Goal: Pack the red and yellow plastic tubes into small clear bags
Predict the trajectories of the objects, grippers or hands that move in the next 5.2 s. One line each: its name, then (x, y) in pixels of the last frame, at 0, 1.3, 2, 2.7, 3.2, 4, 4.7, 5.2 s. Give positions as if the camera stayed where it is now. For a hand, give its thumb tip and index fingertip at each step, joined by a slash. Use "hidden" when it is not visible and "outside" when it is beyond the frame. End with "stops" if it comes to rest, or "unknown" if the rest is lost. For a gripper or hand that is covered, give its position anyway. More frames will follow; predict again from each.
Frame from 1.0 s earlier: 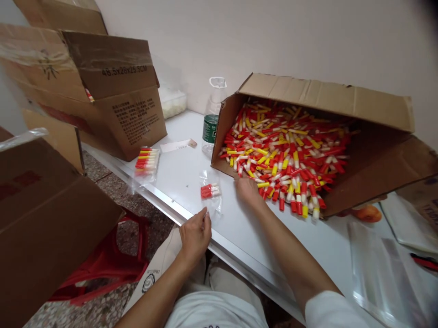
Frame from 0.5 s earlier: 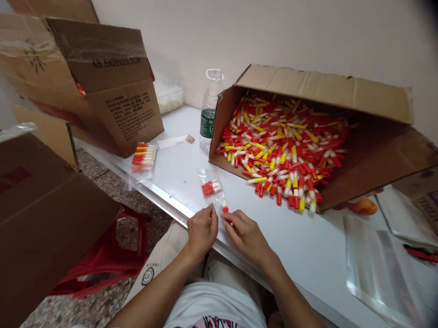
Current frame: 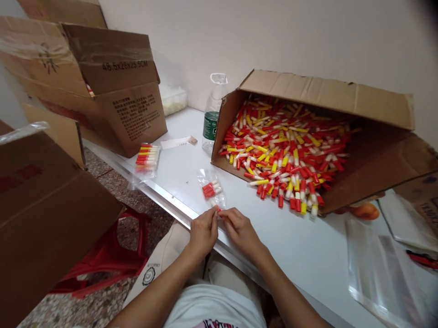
small clear plastic bag: (212, 191) (224, 198) (218, 197) (219, 196) (220, 196) (221, 195) (210, 193) (212, 191)
red and white plastic tube: (219, 211) (225, 209) (216, 202) (218, 201) (220, 200) hidden hidden hidden
red and white plastic tube: hidden hidden hidden hidden (243, 225) (227, 214) (212, 200) (212, 197)
yellow and white plastic tube: (259, 183) (259, 183) (259, 183) (259, 183) (259, 183) (259, 183) (259, 183) (231, 224)
left hand: (215, 214)/(218, 207) (225, 229)/(231, 222) (210, 215)/(212, 209) (212, 222)/(214, 214) (218, 219)/(218, 212) (221, 224)/(223, 213) (213, 219)/(217, 210) (214, 212)/(214, 205)
right hand: (226, 220)/(216, 217) (226, 214)/(227, 208) (233, 216)/(227, 202) (254, 195)/(256, 192) (247, 236)/(244, 236) (228, 219)/(229, 214) (221, 209)/(222, 199) (238, 226)/(233, 222)

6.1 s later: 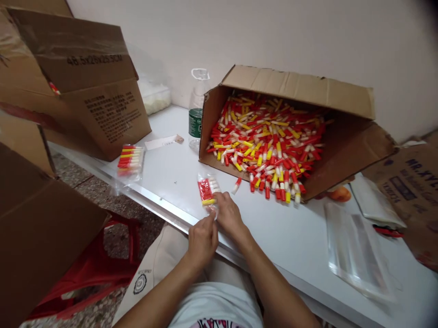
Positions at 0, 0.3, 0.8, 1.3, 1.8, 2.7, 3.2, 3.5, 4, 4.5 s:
small clear plastic bag: (208, 191) (207, 189) (208, 189) (208, 188) (209, 192) (209, 195) (205, 215) (202, 214) (206, 222) (200, 224)
red and white plastic tube: (209, 197) (207, 191) (208, 191) (209, 191) (211, 195) (210, 195) (204, 213) (202, 211) (206, 217) (199, 219)
yellow and white plastic tube: (211, 201) (208, 194) (213, 194) (213, 195) (213, 201) (207, 202) (201, 222) (197, 222) (196, 230) (188, 237)
yellow and white plastic tube: hidden hidden hidden (259, 204) (221, 210) (211, 205) (207, 224) (203, 223) (205, 229) (200, 232)
left hand: (211, 222)/(215, 212) (204, 214)/(202, 205) (205, 214)/(204, 207) (208, 211)/(207, 205) (216, 218)/(218, 210) (213, 233)/(220, 220) (203, 220)/(208, 235) (201, 223)/(204, 233) (200, 222)/(201, 232) (199, 233)/(200, 246)
right hand: (211, 208)/(213, 197) (271, 181)/(274, 178) (281, 181)/(285, 182) (267, 207)/(266, 202) (223, 222)/(220, 220) (210, 206)/(217, 208) (208, 226)/(213, 232) (214, 230)/(209, 226) (219, 263)/(212, 257) (203, 226)/(205, 244)

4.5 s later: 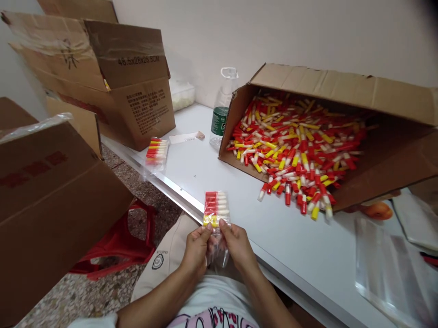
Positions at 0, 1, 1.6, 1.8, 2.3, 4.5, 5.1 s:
small clear plastic bag: (216, 217) (204, 210) (162, 149) (153, 150) (157, 148) stops
red and white plastic tube: (216, 212) (204, 209) hidden hidden hidden hidden hidden
yellow and white plastic tube: (216, 219) (204, 215) (161, 151) hidden hidden hidden hidden
yellow and white plastic tube: (216, 224) (204, 220) (161, 155) hidden hidden hidden hidden
left hand: (216, 224)/(214, 238) (203, 217)/(201, 233) (159, 151)/(160, 158) (147, 139)/(150, 145) (161, 143)/(149, 147) (223, 190)/(221, 184) (252, 186)/(254, 190)

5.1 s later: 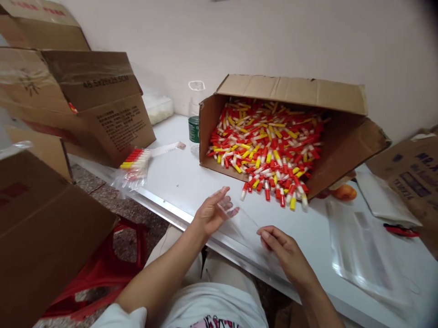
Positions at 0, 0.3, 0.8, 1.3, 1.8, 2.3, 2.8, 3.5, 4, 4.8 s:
small clear plastic bag: (244, 224) (224, 222) (221, 218) (217, 214) (213, 210) (209, 221) (213, 180) (195, 197) (200, 197) (206, 198)
left hand: (227, 187)/(231, 190) (220, 188)/(225, 184) (212, 188)/(223, 180) unknown
right hand: (263, 228)/(258, 232) (232, 239)/(229, 236) (217, 194)/(216, 177) unknown

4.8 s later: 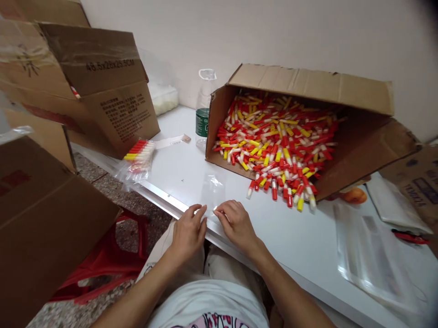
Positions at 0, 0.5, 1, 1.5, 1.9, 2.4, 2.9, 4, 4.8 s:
small clear plastic bag: (214, 195) (211, 193) (213, 194) (217, 192) (217, 193) (211, 194) (212, 191) (206, 192) (208, 188)
red and white plastic tube: (251, 189) (248, 193) (245, 196) (227, 225) (225, 218) (222, 207) (216, 205) (208, 197) (207, 192)
left hand: (205, 217)/(207, 206) (189, 213)/(193, 204) (196, 210)/(197, 210) (216, 214)/(216, 210) (221, 221)/(224, 214) (222, 225)/(227, 222) (217, 223)/(223, 221) (211, 220)/(210, 216) (204, 212)/(205, 204)
right hand: (216, 213)/(214, 217) (245, 186)/(247, 185) (250, 201)/(247, 199) (230, 223)/(222, 220) (229, 225)/(223, 214) (227, 215)/(226, 204) (218, 209)/(221, 205) (212, 203)/(212, 197) (245, 205)/(239, 202)

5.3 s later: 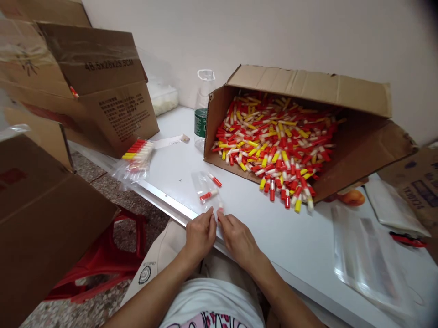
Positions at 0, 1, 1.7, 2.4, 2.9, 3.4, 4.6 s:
red and white plastic tube: (208, 195) (198, 188) (205, 191) (204, 194) (206, 189) (204, 185) (212, 183)
red and white plastic tube: (220, 210) (200, 193) (207, 195) (205, 199) (206, 194) (204, 189) (213, 188)
red and white plastic tube: (215, 180) (223, 173) (226, 213) (208, 204) (205, 198) (205, 193) (214, 191)
left hand: (212, 217)/(214, 207) (196, 214)/(196, 202) (212, 213)/(214, 205) (214, 222)/(221, 215) (207, 223)/(213, 211) (203, 215)/(206, 205) (215, 213)/(215, 204)
right hand: (225, 224)/(217, 214) (222, 182)/(221, 176) (226, 218)/(224, 213) (217, 209)/(208, 199) (205, 200)/(211, 197) (219, 209)/(214, 197) (249, 238)/(244, 235)

